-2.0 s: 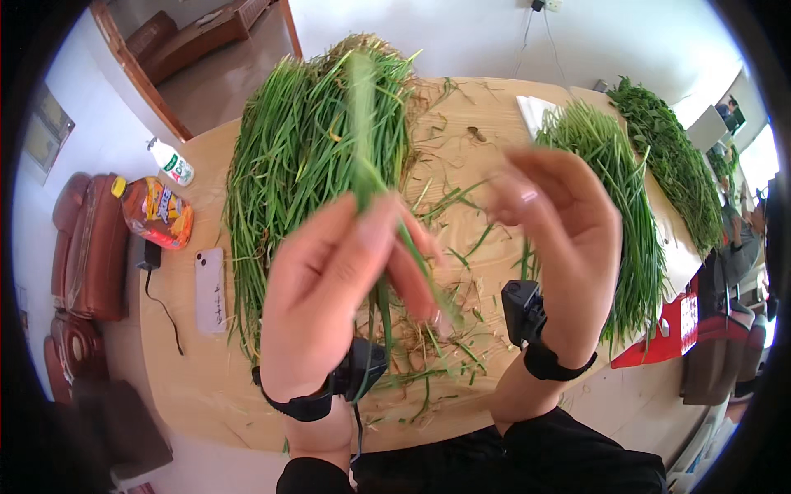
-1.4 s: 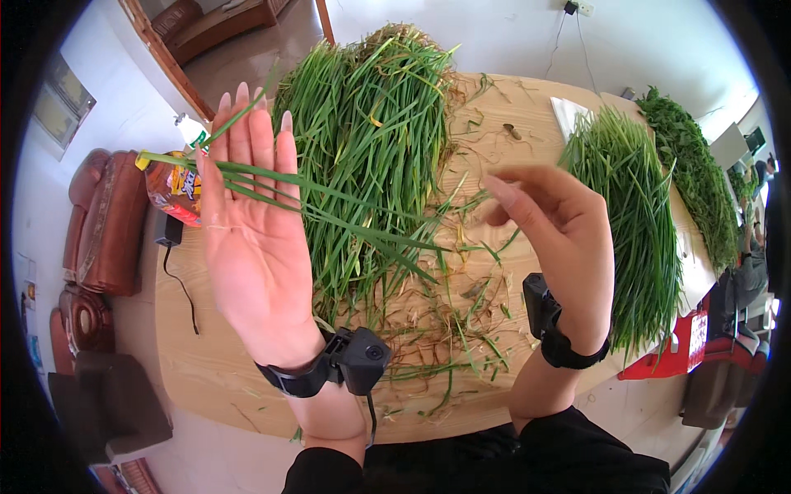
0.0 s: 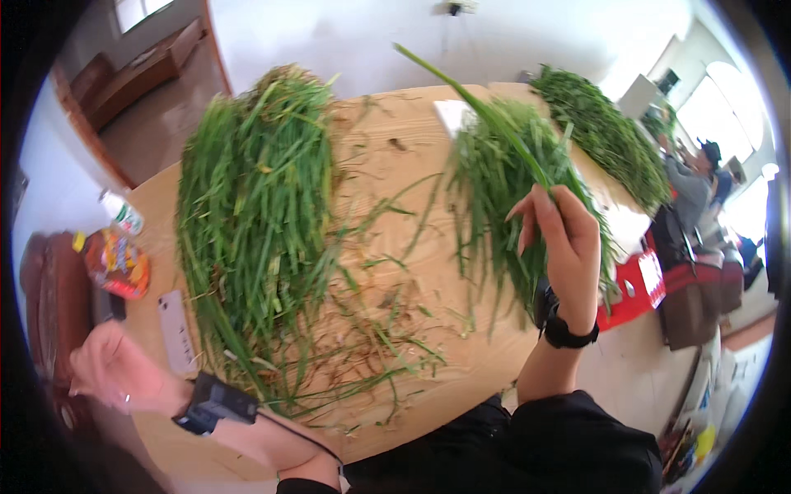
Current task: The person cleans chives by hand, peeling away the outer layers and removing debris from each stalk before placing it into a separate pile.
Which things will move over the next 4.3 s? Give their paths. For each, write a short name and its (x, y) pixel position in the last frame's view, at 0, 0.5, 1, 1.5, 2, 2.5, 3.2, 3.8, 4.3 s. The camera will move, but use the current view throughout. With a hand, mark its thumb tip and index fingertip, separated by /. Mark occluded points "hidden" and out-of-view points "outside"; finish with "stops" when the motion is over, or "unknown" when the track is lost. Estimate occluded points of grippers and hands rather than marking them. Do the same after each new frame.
green chive stalk: hidden hidden hidden (322, 89) (366, 78) (462, 13) (298, 190) (357, 263) (269, 320)
left hand: (68, 376)/(97, 385) (65, 331)/(87, 329) (92, 276)/(133, 261) (82, 314)/(98, 287) (86, 308)/(104, 272) (108, 265)/(157, 267) (272, 243)/(299, 218) (353, 326)/(333, 311) (270, 370)/(310, 373)
right hand: (538, 195)/(522, 210) (567, 183)/(578, 173) (343, 117)/(352, 126) (345, 83)/(354, 88) (387, 78)/(395, 83) (513, 22)/(495, 24) (425, 264)/(414, 264) (506, 213)/(479, 222) (741, 256)/(739, 240)

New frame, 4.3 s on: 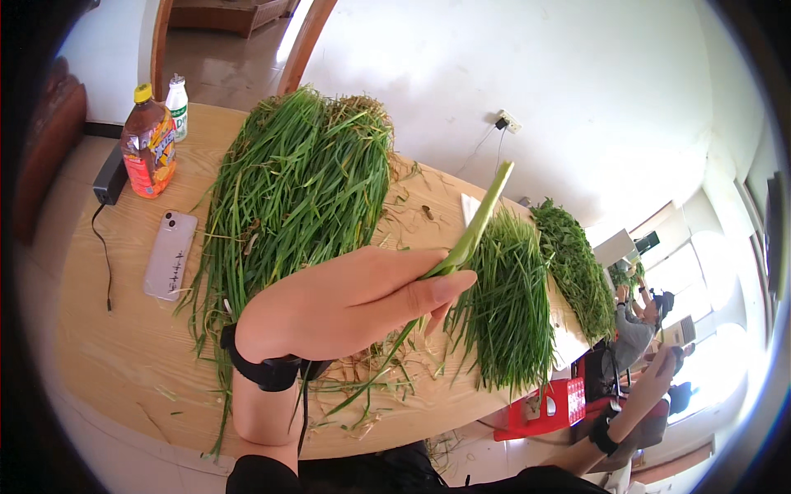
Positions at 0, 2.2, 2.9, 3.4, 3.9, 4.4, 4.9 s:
green chive stalk: (455, 257) (495, 288) (441, 265) (450, 263) (447, 266) (446, 265) (433, 266)
thin green chive stalk: hidden (493, 281) (430, 257) (446, 252) (445, 259) (445, 256) (436, 252)
left hand: (464, 281)/(429, 313) (471, 306)/(456, 291) (413, 278)/(408, 270) (441, 274)/(426, 258) (431, 269)/(420, 263) (433, 272)/(422, 267) (442, 268)/(420, 277)
right hand: (663, 350)/(663, 343) (519, 275)/(511, 281) (501, 259)/(473, 257) (489, 257)/(479, 252) (503, 245)/(483, 261) (503, 241)/(479, 251) (569, 254)/(561, 232)

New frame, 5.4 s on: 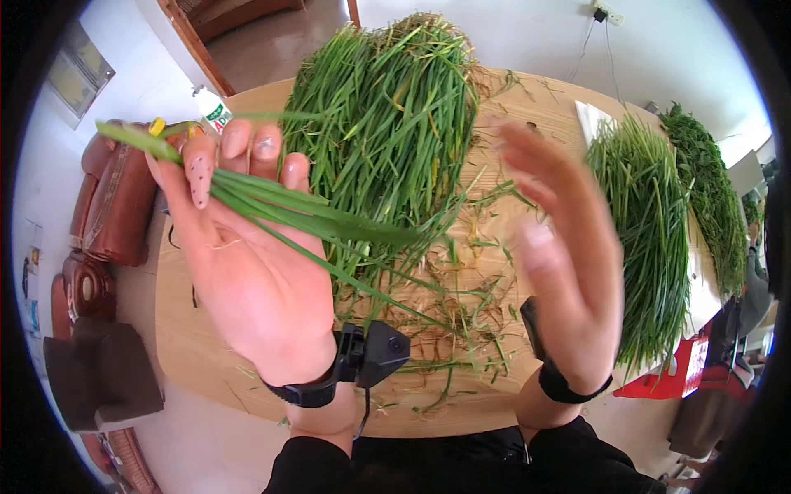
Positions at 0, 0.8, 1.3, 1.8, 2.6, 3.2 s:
green chive stalk: (253, 191) (372, 222) (425, 222) (242, 222) (226, 233) (411, 207)
thin green chive stalk: (461, 212) (390, 195) (498, 218) (583, 227) (616, 206) (458, 222)
left hand: (171, 158)/(212, 196) (317, 159)/(401, 297) (437, 180)/(470, 251) (141, 171)/(157, 156) (123, 186)/(127, 198) (330, 221)/(454, 171)
right hand: (533, 220)/(544, 129) (466, 239)/(461, 195) (576, 190)/(553, 157) (684, 185)/(676, 139) (729, 221)/(728, 186) (484, 247)/(568, 126)

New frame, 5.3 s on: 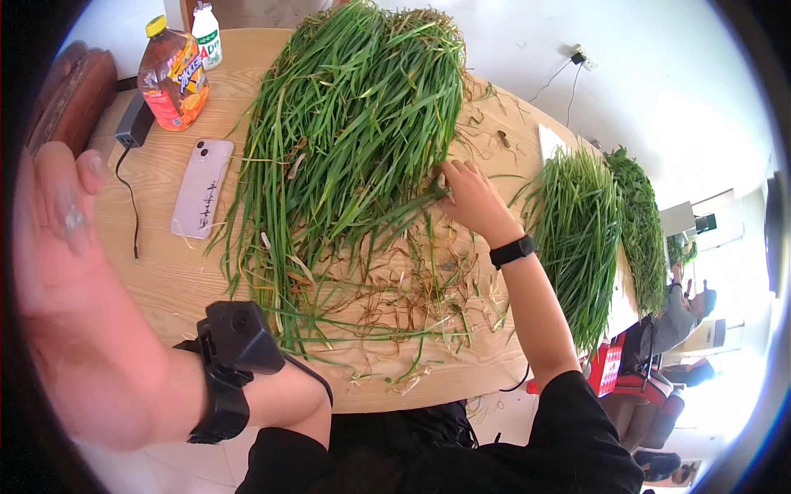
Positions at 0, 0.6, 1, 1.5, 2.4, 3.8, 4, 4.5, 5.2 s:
green chive stalk: (414, 205) (550, 158) (544, 169) (545, 176) (596, 339) (612, 338) (615, 287) (496, 87) (290, 142)
right hand: (455, 203)/(446, 169) (541, 161)/(566, 112) (582, 160)/(597, 129) (593, 172)/(588, 156) (677, 356)/(685, 333) (687, 337)/(683, 333) (654, 405)/(666, 409) (552, 247)/(520, 224) (457, 138)/(346, 181)

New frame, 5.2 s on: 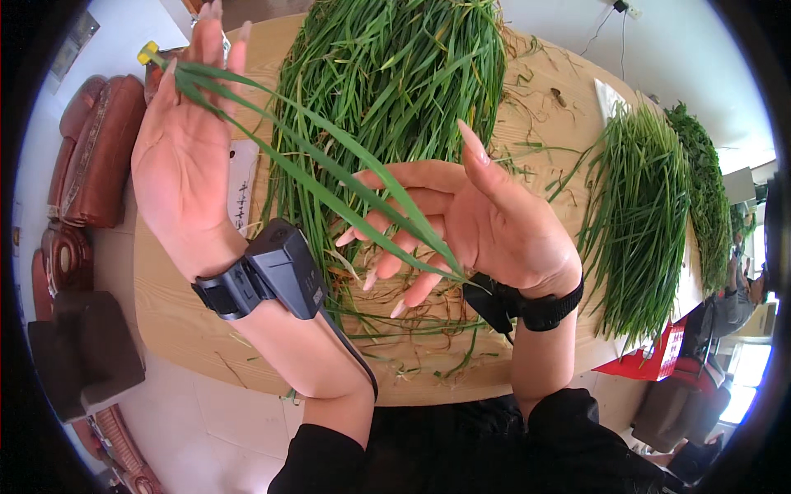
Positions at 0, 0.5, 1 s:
green chive stalk: (309, 142) (299, 153) (473, 217)
left hand: (159, 86)/(189, 30) (151, 116)/(162, 63) (90, 169)/(109, 199)
right hand: (486, 117)/(369, 179) (502, 239)/(474, 238) (689, 241)/(684, 212)

